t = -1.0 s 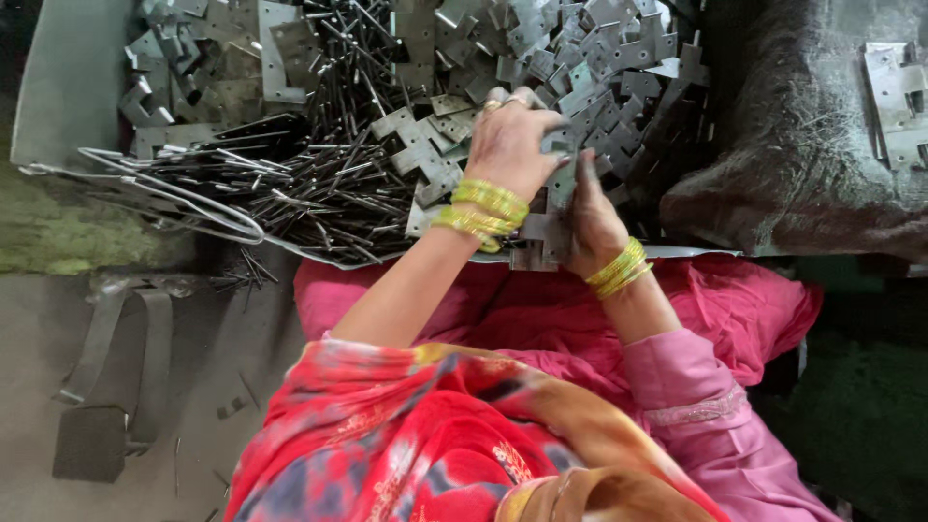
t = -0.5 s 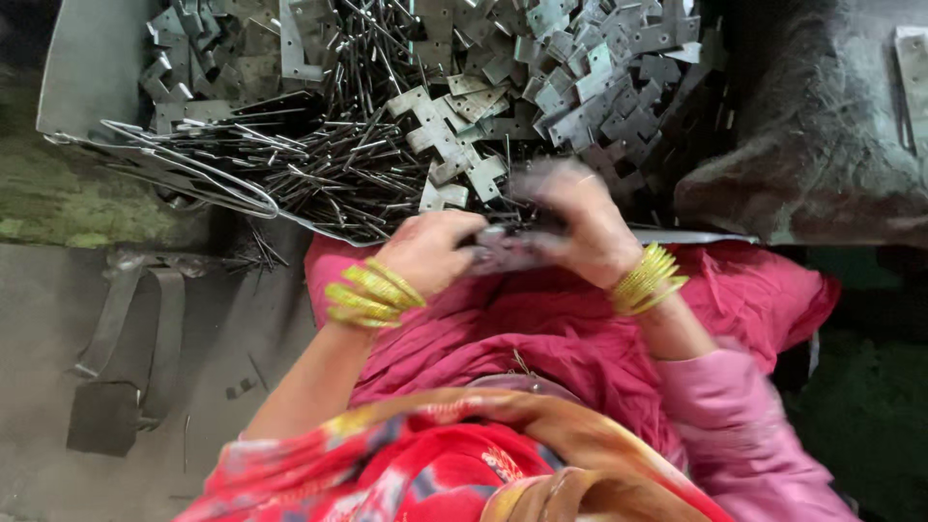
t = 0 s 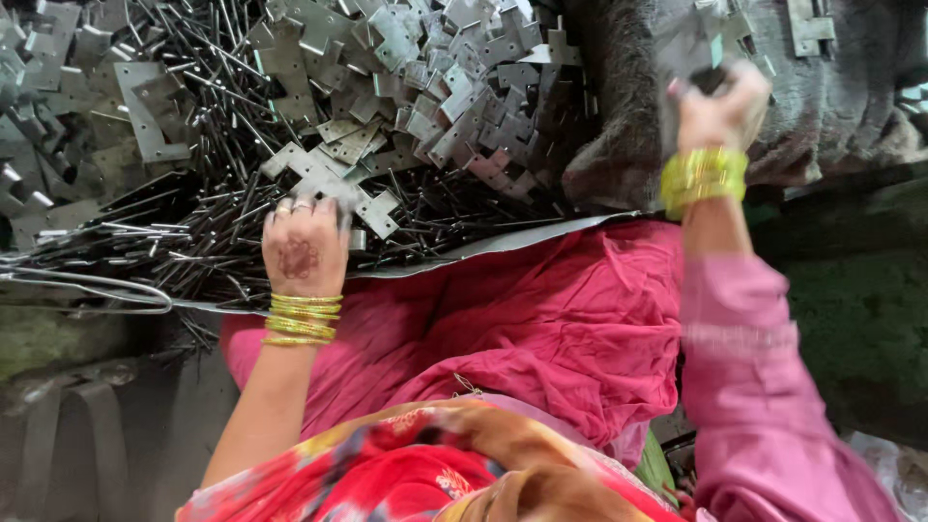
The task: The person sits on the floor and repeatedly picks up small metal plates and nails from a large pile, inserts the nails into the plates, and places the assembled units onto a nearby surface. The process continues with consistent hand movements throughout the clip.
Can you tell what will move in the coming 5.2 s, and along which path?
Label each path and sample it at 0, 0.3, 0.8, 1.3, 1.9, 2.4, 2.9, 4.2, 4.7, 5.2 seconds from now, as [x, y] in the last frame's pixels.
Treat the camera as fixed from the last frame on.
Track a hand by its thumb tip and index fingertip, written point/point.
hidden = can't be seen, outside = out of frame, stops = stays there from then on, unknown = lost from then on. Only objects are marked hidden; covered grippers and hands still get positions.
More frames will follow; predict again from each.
steel hinge with pin: [690, 55] [675, 41] [630, 78] [630, 78] hidden hidden hidden hidden hidden hidden
steel hinge plate: hidden hidden [399, 169] [493, 184] [432, 221] [475, 181] hidden hidden hidden hidden
notched steel hinge plate: [291, 264] [291, 264] [291, 264] [291, 264] [291, 264] [326, 221] [318, 224] [234, 251] stops
bunch of steel hinge plates: hidden hidden hidden hidden hidden hidden hidden [103, 173] [105, 162] [22, 162]
left hand: [347, 221]/[330, 202] [315, 164]/[314, 154] [291, 212]/[291, 207] [359, 197]/[352, 188] [408, 256]/[389, 244] [391, 238]/[364, 204] [337, 221]/[330, 220] [124, 189]/[37, 181] [141, 182]/[76, 177] [58, 178]/[17, 160]
right hand: [671, 92]/[712, 75] [614, 81]/[653, 35] [391, 181]/[415, 171] [479, 150]/[474, 151] [417, 202]/[407, 192] [527, 172]/[527, 153] unknown

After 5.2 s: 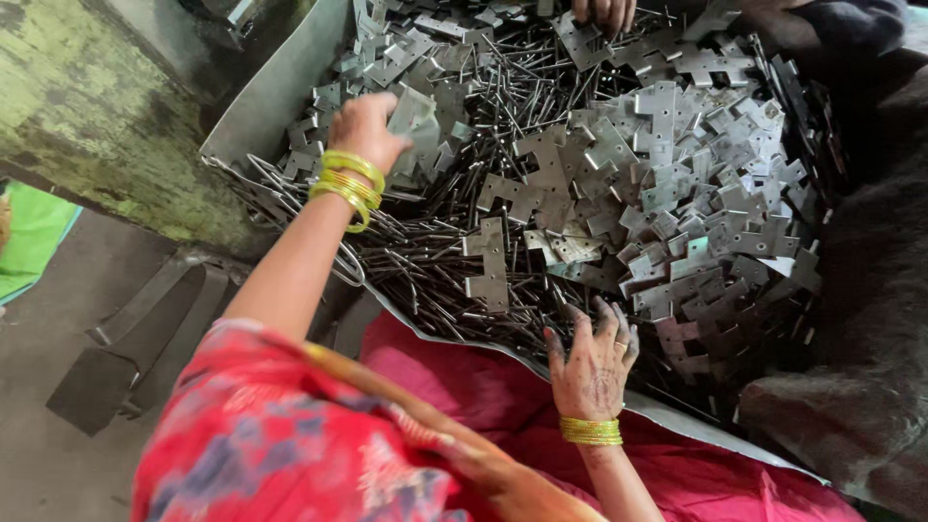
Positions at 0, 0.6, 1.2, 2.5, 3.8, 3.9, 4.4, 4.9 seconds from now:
bunch of steel hinge plates: [413, 128] [437, 135] [462, 114] [507, 243] [501, 273] stops
steel hinge plate with holes: hidden hidden hidden hidden [675, 296] [742, 337] [691, 360] [726, 378]
long steel nail: hidden hidden hidden hidden hidden [669, 335] [666, 362] [703, 373]
greenish steel hinge plate: hidden hidden hidden hidden hidden hidden [620, 276] [626, 323]
left hand: [419, 147]/[408, 124] [441, 123]/[409, 92] [462, 138]/[455, 93] [471, 228]/[450, 204] [591, 249]/[590, 237] [625, 257]/[625, 246] [609, 264]/[622, 251] [623, 338]/[630, 309]
right hand: [550, 330]/[576, 305] [545, 332]/[576, 306] [550, 325]/[580, 304] [587, 297]/[599, 285] [652, 312]/[659, 303] [721, 324]/[715, 320] [691, 345]/[687, 329] [720, 358]/[723, 347]

